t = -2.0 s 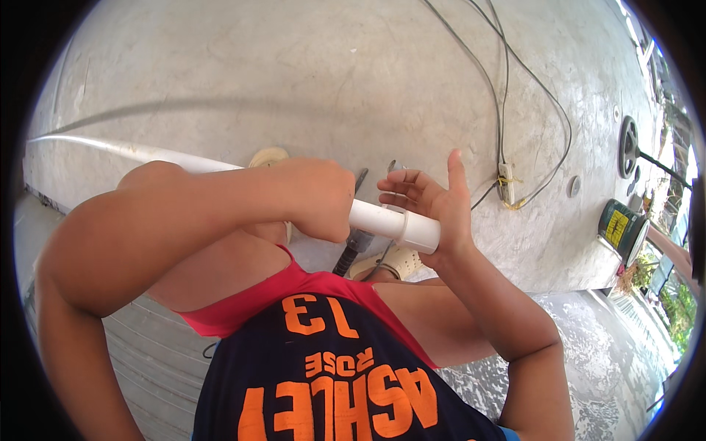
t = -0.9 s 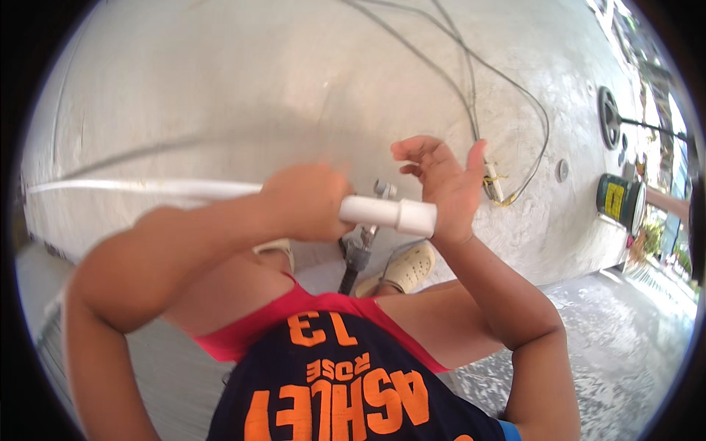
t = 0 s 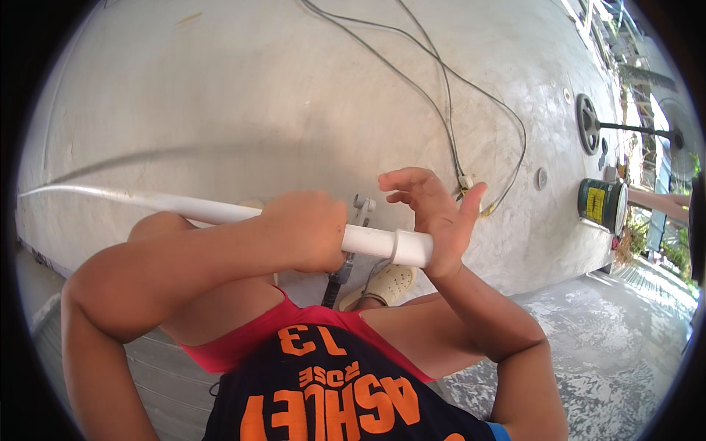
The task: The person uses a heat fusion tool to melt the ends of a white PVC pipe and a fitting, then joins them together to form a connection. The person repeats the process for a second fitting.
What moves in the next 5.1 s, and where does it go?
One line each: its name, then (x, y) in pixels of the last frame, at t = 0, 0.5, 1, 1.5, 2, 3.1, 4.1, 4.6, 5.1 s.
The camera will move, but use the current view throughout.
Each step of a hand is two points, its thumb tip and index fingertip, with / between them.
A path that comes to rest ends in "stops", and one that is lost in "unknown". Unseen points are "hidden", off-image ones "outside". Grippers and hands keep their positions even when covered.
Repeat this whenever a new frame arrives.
long white PVC pipe: (221, 213) (219, 217) (221, 222) (244, 226) (265, 215) (248, 222) (223, 227) (216, 215) (219, 184)
white pipe coupling: (413, 248) (404, 254) (412, 274) (397, 287) hidden (426, 265) (407, 265) (411, 246) (416, 207)
left hand: (325, 253)/(319, 247) (318, 260)/(312, 251) (298, 273)/(289, 262) (304, 281)/(298, 250) (316, 308)/(309, 262) (322, 271)/(311, 257) (320, 274)/(314, 267) (325, 253)/(313, 243) (331, 215)/(326, 202)
right hand: (489, 185)/(389, 179) (473, 183)/(377, 189) (484, 184)/(372, 187) (480, 172)/(359, 184) (461, 168)/(354, 197) (475, 179)/(391, 190) (523, 250)/(409, 220) (503, 204)/(405, 191) (408, 235)/(420, 184)

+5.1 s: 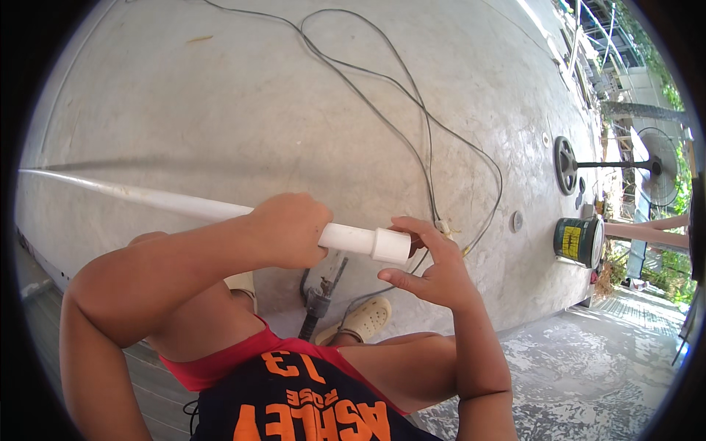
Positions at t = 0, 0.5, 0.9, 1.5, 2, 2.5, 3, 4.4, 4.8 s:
long white PVC pipe: (215, 209) (217, 216) (216, 219) (211, 231) (207, 215) (213, 217) (214, 221) (216, 223) (221, 226)
white pipe coupling: (392, 246) (396, 256) (397, 257) (393, 277) (396, 255) (396, 253) (398, 255) (393, 260) (397, 261)
left hand: (315, 250)/(311, 238) (316, 258)/(312, 249) (314, 260)/(311, 251) (314, 282)/(310, 271) (324, 266)/(312, 236) (342, 274)/(311, 253) (317, 264)/(313, 258) (310, 259)/(307, 252) (317, 265)/(311, 256)
right hand: (384, 271)/(396, 226) (374, 279)/(384, 235) (374, 279)/(383, 237) (367, 297)/(376, 258) (386, 279)/(404, 232) (411, 238)/(397, 228) (379, 253)/(387, 237) (356, 281)/(389, 236) (475, 224)/(390, 223)

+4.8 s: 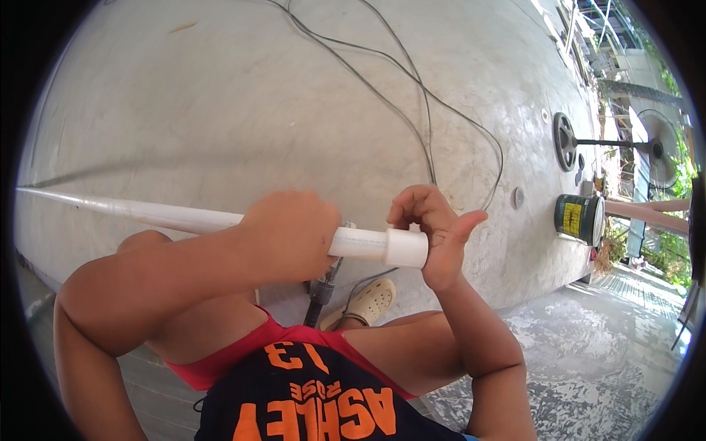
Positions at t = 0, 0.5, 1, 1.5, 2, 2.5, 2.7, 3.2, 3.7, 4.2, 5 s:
long white PVC pipe: (215, 222) (223, 233) (222, 233) (222, 230) (218, 227) (215, 226) (199, 223) (200, 243) (197, 241) (203, 240) (205, 241)
white pipe coupling: (406, 248) (406, 264) (405, 266) (404, 264) (401, 261) (400, 258) (397, 257) (352, 263) (347, 266) (353, 267) (361, 274)
left hand: (320, 256)/(313, 245) (319, 273)/(313, 261) (318, 271)/(313, 264) (320, 267)/(314, 259) (316, 272)/(313, 259) (320, 268)/(311, 258) (342, 274)/(326, 254) (297, 260)/(275, 278) (303, 285)/(273, 277) (311, 284)/(274, 276) (320, 287)/(281, 281)
right hand: (488, 208)/(395, 206) (492, 227)/(394, 213) (482, 224)/(391, 214) (473, 199)/(384, 209) (451, 185)/(379, 209) (449, 183)/(380, 206) (446, 177)/(380, 201) (395, 187)/(339, 211) (393, 227)/(343, 229) (376, 221)/(347, 226) (381, 227)/(355, 231)

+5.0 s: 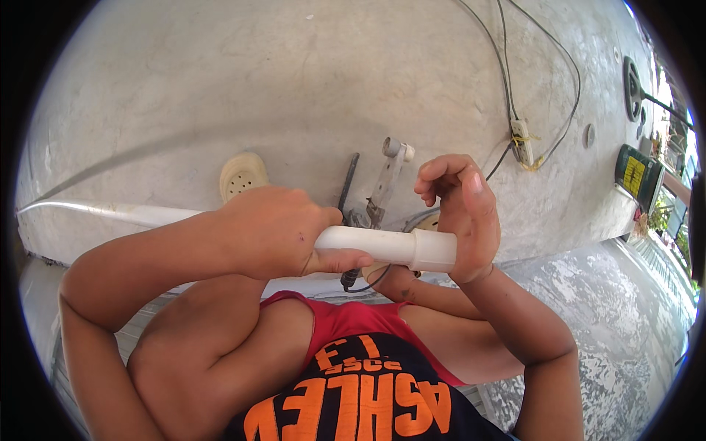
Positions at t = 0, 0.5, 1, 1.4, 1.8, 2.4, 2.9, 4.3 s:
long white PVC pipe: (182, 216) (176, 217) (176, 220) (182, 219) (202, 218) (199, 207) stops
white pipe coupling: (435, 250) (436, 257) (437, 262) (437, 259) (441, 250) (443, 239) (453, 236) (456, 248)
left hand: (368, 267)/(308, 247) (370, 270)/(311, 253) (375, 267)/(309, 255) (377, 266)/(307, 254) (365, 270)/(315, 228) (363, 255)/(315, 215) (366, 254)/(320, 215) (374, 268)/(325, 227)
right hand: (474, 175)/(425, 173) (486, 179)/(428, 176) (500, 183)/(432, 178) (512, 183)/(432, 176) (519, 159)/(430, 164) (436, 151)/(406, 179) (390, 193)/(398, 198) (426, 216)/(423, 233)

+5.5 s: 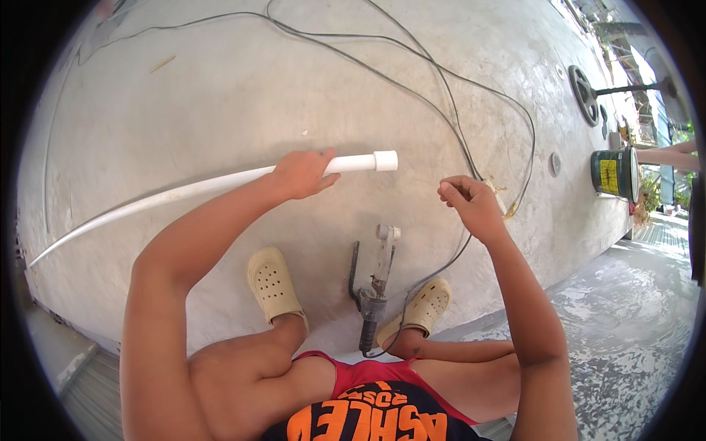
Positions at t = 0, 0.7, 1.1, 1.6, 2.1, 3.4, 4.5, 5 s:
long white PVC pipe: (215, 184) (212, 186) (217, 185) (213, 178) (213, 183) (200, 167) (235, 173) (191, 190)
white pipe coupling: (385, 161) (377, 162) (377, 161) (376, 151) (376, 156) (379, 141) (382, 152) (387, 160)
grey heat fusion tool: (377, 287) (377, 287) (376, 287) (395, 247) (427, 206) (429, 208) (432, 211) (387, 225)
left hand: (337, 178)/(323, 164) (300, 183)/(299, 159) (294, 179)/(292, 165) (291, 165)/(293, 157) (289, 177)/(287, 159) (286, 155)/(284, 146) (291, 163)/(282, 167) (306, 183)/(292, 165)
right hand: (443, 186)/(442, 187) (437, 264)/(439, 263) (359, 338)/(374, 334) (387, 295)/(391, 300) (422, 254)/(424, 263) (422, 253)/(425, 264) (421, 252)/(426, 261) (450, 200)/(454, 209)

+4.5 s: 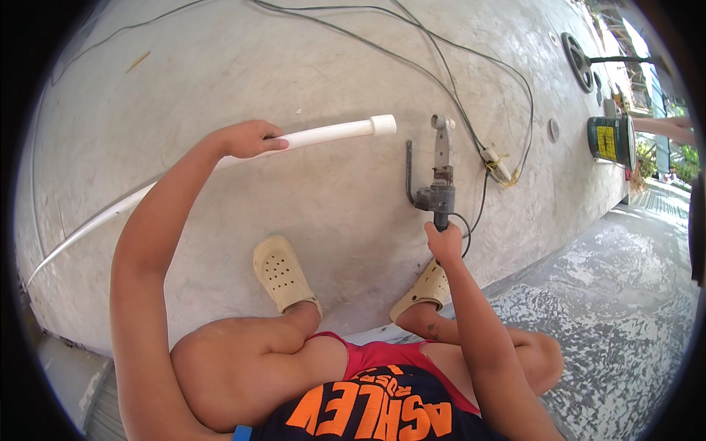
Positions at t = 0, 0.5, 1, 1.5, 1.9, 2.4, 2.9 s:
long white PVC pipe: (226, 161) (182, 186) (142, 212) (142, 213) (150, 211) (146, 218) (66, 234)
white pipe coupling: (383, 125) (389, 133) (398, 144) (398, 143) (404, 149) (400, 153) hidden
grey heat fusion tool: (441, 184) (408, 207) stops
left hand: (287, 145)/(277, 150) (305, 164)/(288, 146) (300, 172)/(297, 148) (300, 173)/(298, 150) (302, 181)/(301, 157) (318, 183)/(307, 161) (370, 119)/(359, 73)
right hand: (428, 224)/(433, 232) (458, 171)/(461, 180) (406, 133)/(401, 142) (387, 156)/(408, 143) (340, 167)/(342, 154) (323, 173)/(326, 160) (347, 95)/(303, 96)

